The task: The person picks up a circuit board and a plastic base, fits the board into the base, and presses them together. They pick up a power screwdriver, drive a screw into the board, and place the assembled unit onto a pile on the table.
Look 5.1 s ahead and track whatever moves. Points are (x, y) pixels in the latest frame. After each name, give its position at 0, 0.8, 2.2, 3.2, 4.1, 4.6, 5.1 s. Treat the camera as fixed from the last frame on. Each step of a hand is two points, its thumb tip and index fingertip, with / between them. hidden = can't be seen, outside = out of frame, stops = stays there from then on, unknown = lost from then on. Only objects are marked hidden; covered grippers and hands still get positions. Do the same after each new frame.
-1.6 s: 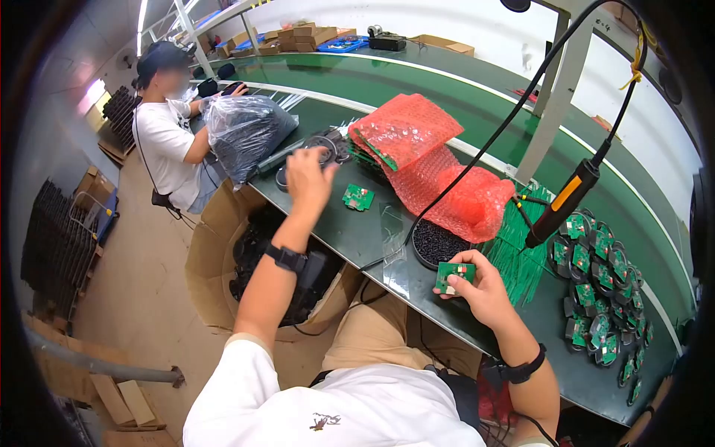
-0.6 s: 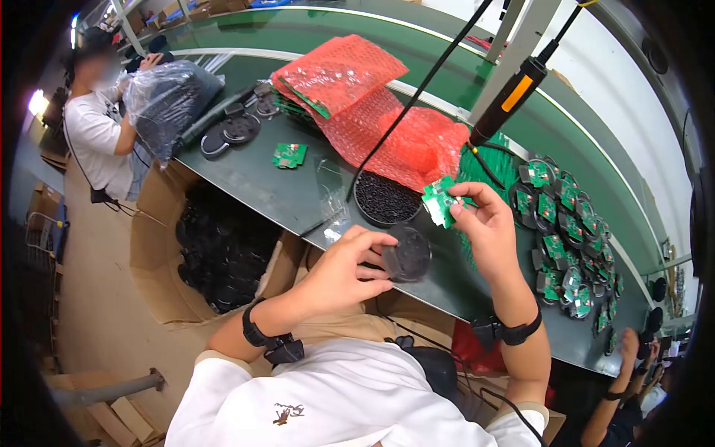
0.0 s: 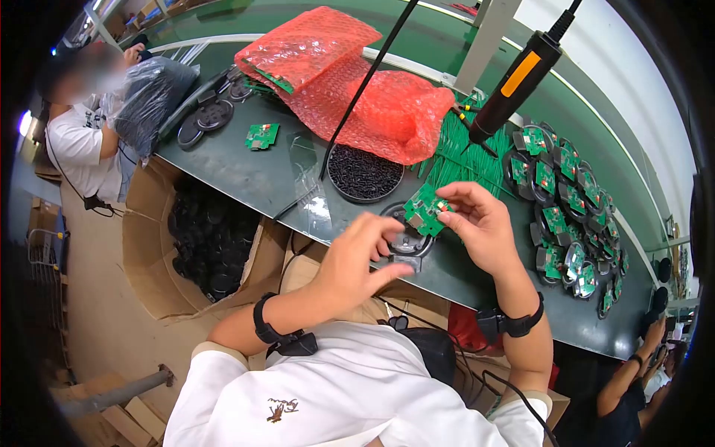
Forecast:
green circuit board: (426, 210) (404, 236) hidden hidden hidden hidden (406, 239)
round black plastic base: (407, 232) (404, 235) (421, 220) (415, 224) (425, 218) (416, 233) (406, 242)
left hand: (405, 269)/(402, 231) (393, 281)/(406, 233) (409, 234)/(414, 206) (398, 231)/(409, 208) (419, 226)/(422, 197) (409, 243)/(410, 223) (397, 276)/(403, 245)
right hand: (440, 218)/(439, 194) (416, 237)/(413, 220) (430, 227)/(426, 206) (423, 235)/(422, 214) (427, 225)/(427, 203) (423, 242)/(421, 222) (437, 250)/(421, 239)

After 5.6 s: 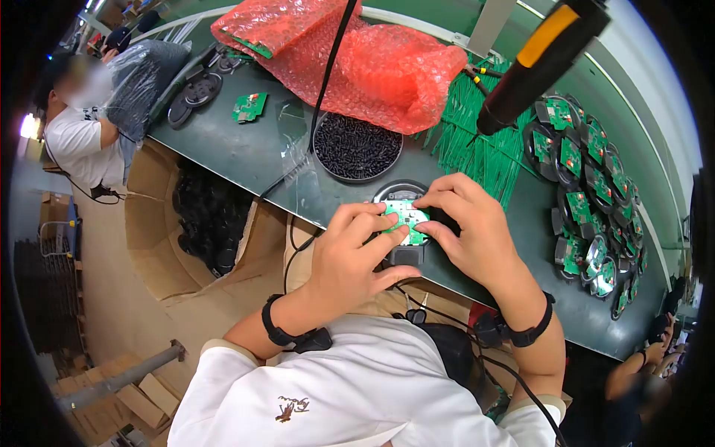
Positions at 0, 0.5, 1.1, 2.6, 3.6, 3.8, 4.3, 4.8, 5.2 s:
black and orange power screwdriver: (541, 61) (541, 61) (541, 61) (541, 61) (542, 93) (555, 119) (537, 115) (530, 125) (522, 131)
left hand: (408, 275)/(402, 232) (408, 275)/(403, 230) (414, 274)/(403, 231) (379, 215)/(380, 197) (366, 151)/(357, 145) (360, 138)/(351, 131) (389, 210)/(396, 200) (394, 209)/(398, 194) (394, 207)/(394, 191)
right hand: (424, 227)/(424, 205) (424, 230)/(423, 202) (423, 232)/(424, 200) (435, 212)/(438, 200) (483, 118)/(488, 62) (489, 145)/(482, 69) (466, 110)/(468, 74) (442, 89)/(451, 71) (431, 102)/(439, 77)

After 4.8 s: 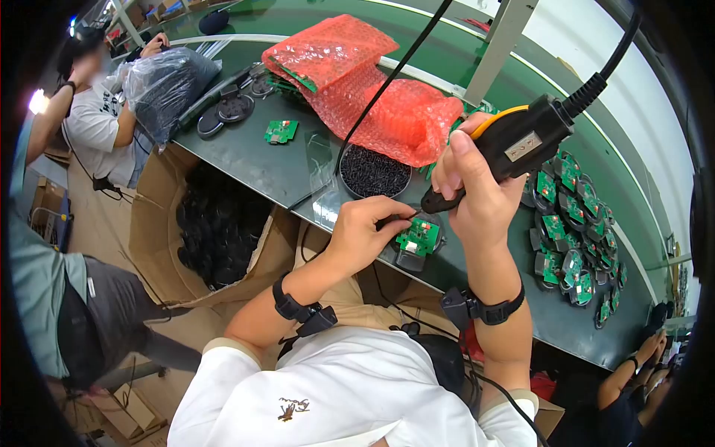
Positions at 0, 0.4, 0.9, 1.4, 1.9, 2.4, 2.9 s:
black and orange power screwdriver: (503, 151) (499, 155) (490, 154) (486, 154) (481, 161) (479, 154) (527, 109)
left hand: (404, 224)/(408, 211) (404, 222)/(405, 209) (405, 231)/(412, 203) (410, 236)/(413, 205) (409, 238)/(409, 207) (412, 238)/(411, 209) (406, 275)/(419, 220)
right hand: (455, 131)/(459, 121) (448, 138)/(452, 124) (434, 142)/(445, 132) (428, 145)/(440, 135) (413, 159)/(427, 156) (429, 148)/(443, 130) (460, 256)/(468, 228)

